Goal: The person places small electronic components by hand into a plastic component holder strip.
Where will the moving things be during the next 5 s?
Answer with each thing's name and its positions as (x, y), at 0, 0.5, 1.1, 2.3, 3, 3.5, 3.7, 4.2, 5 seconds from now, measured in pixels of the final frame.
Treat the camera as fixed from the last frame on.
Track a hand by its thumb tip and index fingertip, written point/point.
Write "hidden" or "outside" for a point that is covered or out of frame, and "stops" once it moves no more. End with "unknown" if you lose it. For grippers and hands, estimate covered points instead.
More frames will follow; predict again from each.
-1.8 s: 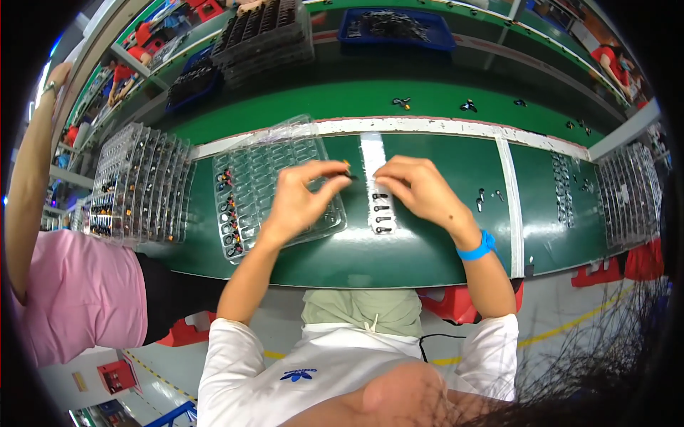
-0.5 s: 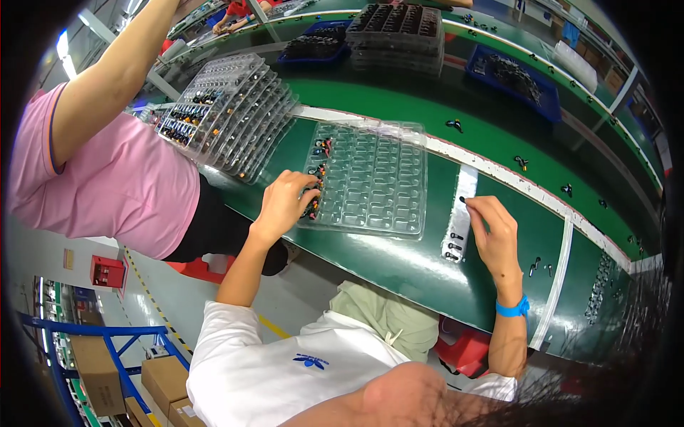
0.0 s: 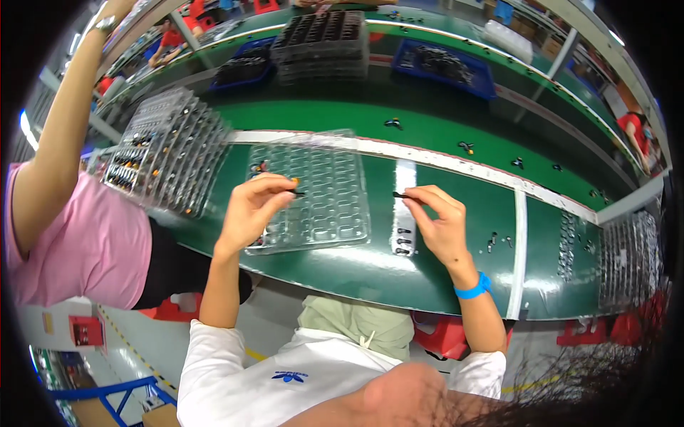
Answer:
black earbud with orange tab: (294, 190) (398, 194) (389, 189) (402, 183) (397, 107) stops
black earbud with orange tab: hidden hidden hidden hidden hidden hidden (263, 195) (383, 179) (396, 195)
small black earbud cover: (400, 195) (393, 203) (392, 208) hidden hidden hidden hidden hidden hidden
small black earbud cover: (404, 231) (404, 231) (404, 231) (404, 231) (397, 229) (410, 195) (410, 196) (403, 195) (394, 205)
left hand: (290, 195)/(293, 184) (376, 197)/(387, 192) (380, 208)/(388, 197) (377, 196)/(379, 185) (396, 262)/(400, 252) (265, 191)/(265, 181) (262, 192)/(259, 184) (360, 179)/(364, 168) (383, 211)/(383, 192)
right hand: (408, 203)/(408, 192) (403, 211)/(400, 201) (400, 215)/(398, 204) (405, 212)/(405, 203) (408, 232)/(406, 228) (419, 204)/(414, 196) (417, 203)/(413, 193) (411, 203)/(410, 194) (400, 212)/(399, 199)

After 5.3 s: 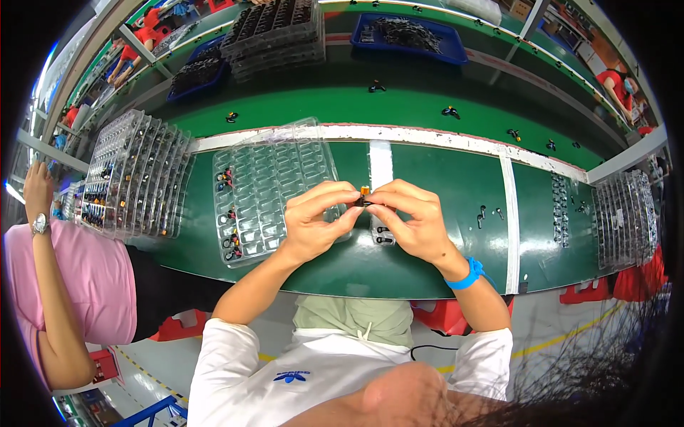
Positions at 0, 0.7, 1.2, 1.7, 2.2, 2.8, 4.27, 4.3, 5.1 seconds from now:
black earbud with orange tab: (362, 199) (344, 133) (426, 122) stops
black earbud with orange tab: hidden hidden hidden hidden (227, 178) (358, 182) (352, 159) (348, 143) (363, 106)
small black earbud cover: (383, 230) (383, 230) (387, 229) (388, 202) (379, 185) (371, 186) hidden hidden hidden
left hand: (355, 209)/(355, 193) (332, 138)/(333, 125) (376, 249)/(382, 241) (327, 224)/(332, 214) (229, 181)/(230, 171) (340, 176)/(353, 167) (341, 163)/(345, 153) (340, 151)/(342, 140) (369, 232)/(388, 207)
right hand: (373, 208)/(369, 196) (390, 209)/(385, 199) (392, 231)/(392, 227) (395, 206)/(390, 199) (391, 186)/(387, 178) (383, 192)/(379, 182) (388, 202)/(390, 194) (387, 212)/(391, 203) (394, 242)/(398, 237)

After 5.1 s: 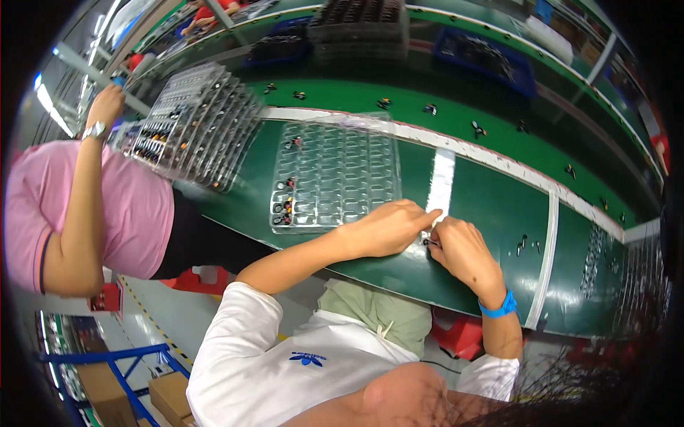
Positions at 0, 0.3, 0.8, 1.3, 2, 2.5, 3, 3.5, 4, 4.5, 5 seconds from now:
black earbud with orange tab: (285, 185) (285, 185) (285, 183) (284, 182) (392, 163) (424, 185) (424, 183) (425, 188) (427, 188) (444, 190) (427, 133)
small black earbud cover: (430, 242) (425, 241) (434, 242) (437, 223) (432, 182) (427, 186) (423, 191) (425, 197) (423, 194) (426, 194) hidden
left hand: (414, 230)/(437, 211) (411, 229)/(428, 213) (293, 181)/(296, 167) (281, 183)/(281, 172) (382, 169)/(396, 152) (406, 189)/(415, 178) (412, 203)/(414, 184) (412, 202)/(417, 188) (410, 197)/(413, 186) (411, 199)/(416, 184) (410, 130)/(409, 123)
right hand: (435, 246)/(439, 242) (434, 244)/(437, 240) (443, 246)/(444, 240) (441, 233)/(442, 228) (436, 192)/(433, 183) (430, 198)/(431, 186) (428, 203)/(428, 193) (425, 207)/(426, 196) (423, 203)/(423, 195) (421, 203)/(423, 191) (428, 190)/(434, 184)

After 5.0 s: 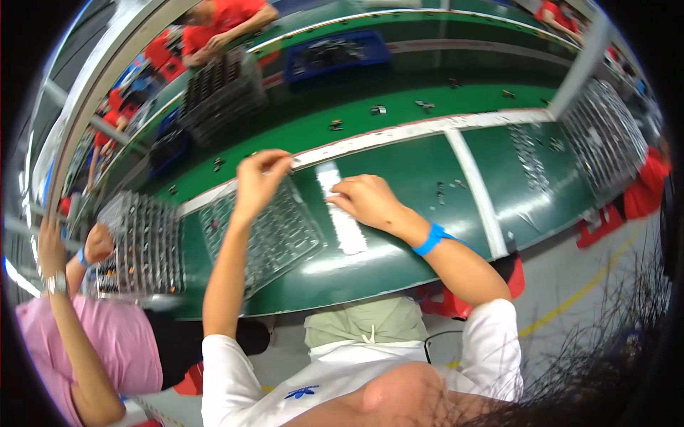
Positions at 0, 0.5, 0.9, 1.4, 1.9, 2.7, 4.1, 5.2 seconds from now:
black earbud with orange tab: (292, 162) (314, 113) stops
black earbud with orange tab: (211, 228) (211, 228) (211, 228) (211, 228) (211, 228) (211, 228) (211, 228) (216, 215)
clear strip of black covers: (526, 160) (526, 160) (514, 160) (474, 195) (479, 209) (449, 217) (333, 208) (335, 211)
clear strip of black covers: (537, 157) (537, 157) (524, 160) (489, 188) (495, 193) stops
left hand: (291, 163)/(289, 157) (362, 211)/(362, 190) (365, 230)/(368, 213) (418, 254)/(426, 235) (467, 266)/(475, 249) (434, 276)/(439, 271) (365, 260)/(359, 239) (217, 225)/(217, 214)
right hand: (332, 203)/(335, 195) (397, 163)/(399, 161) (497, 191)/(513, 173) (491, 200)/(496, 189) (493, 156)/(496, 146) (450, 173)/(449, 162) (337, 171)/(332, 165) (349, 174)/(345, 168)

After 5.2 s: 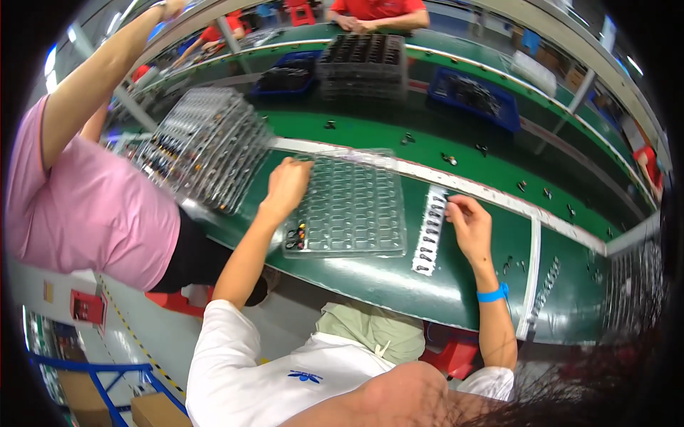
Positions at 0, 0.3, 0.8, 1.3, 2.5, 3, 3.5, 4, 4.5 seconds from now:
black earbud with orange tab: (307, 167) (302, 160) (420, 214) (420, 217) (419, 138) stops
black earbud with orange tab: (296, 233) (296, 233) (296, 233) (296, 233) hidden hidden (323, 204) (424, 208) (427, 209)
small black earbud cover: (446, 197) (432, 204) (421, 216) (418, 226) hidden hidden hidden hidden hidden
small black earbud cover: hidden hidden (436, 196) (436, 196) (436, 198) (443, 187) (441, 193) (420, 213) (417, 221)
left hand: (302, 175)/(308, 166) (301, 168)/(304, 156) (405, 213)/(411, 206) (409, 226)/(415, 215) (418, 203)/(420, 192) (313, 228)/(319, 218) (314, 213)/(318, 201) (404, 216)/(410, 204) (406, 225)/(412, 213)
right hand: (448, 204)/(447, 198) (435, 210)/(436, 202) (430, 227)/(429, 218) (425, 235)/(424, 225) (441, 208)/(439, 206) (453, 194)/(451, 186) (446, 201)/(446, 192) (425, 222)/(423, 212) (418, 230)/(417, 221)

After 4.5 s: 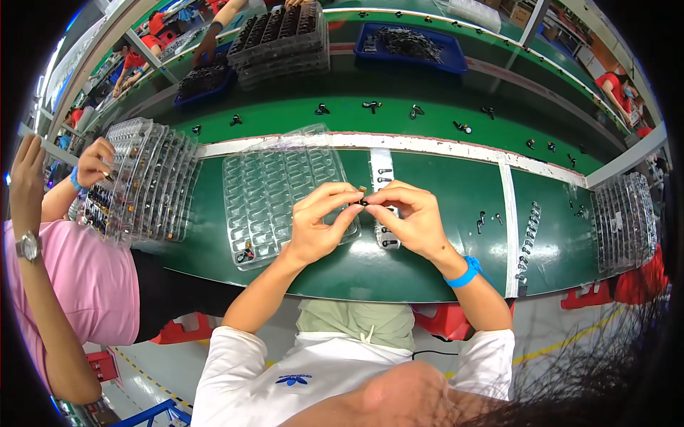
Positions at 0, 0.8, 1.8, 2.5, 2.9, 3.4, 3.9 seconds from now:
black earbud with orange tab: (361, 200) (320, 117) stops
black earbud with orange tab: (245, 255) hidden (250, 255) (252, 235) (355, 191) (360, 199) (363, 201)
small black earbud cover: (385, 171) (387, 172) (383, 172) (372, 184) (365, 196) (364, 203) (368, 204)
left hand: (357, 207)/(359, 194) (349, 158)/(347, 150) (247, 253)/(244, 240) (253, 243)/(254, 229) (349, 197)/(353, 180) (359, 214)/(362, 193) (357, 214)/(360, 202)
right hand: (372, 211)/(368, 201) (398, 177)/(394, 171) (395, 178)/(391, 169) (383, 189)/(382, 180) (376, 202)/(372, 192) (375, 209)/(370, 199) (374, 208)/(370, 195)

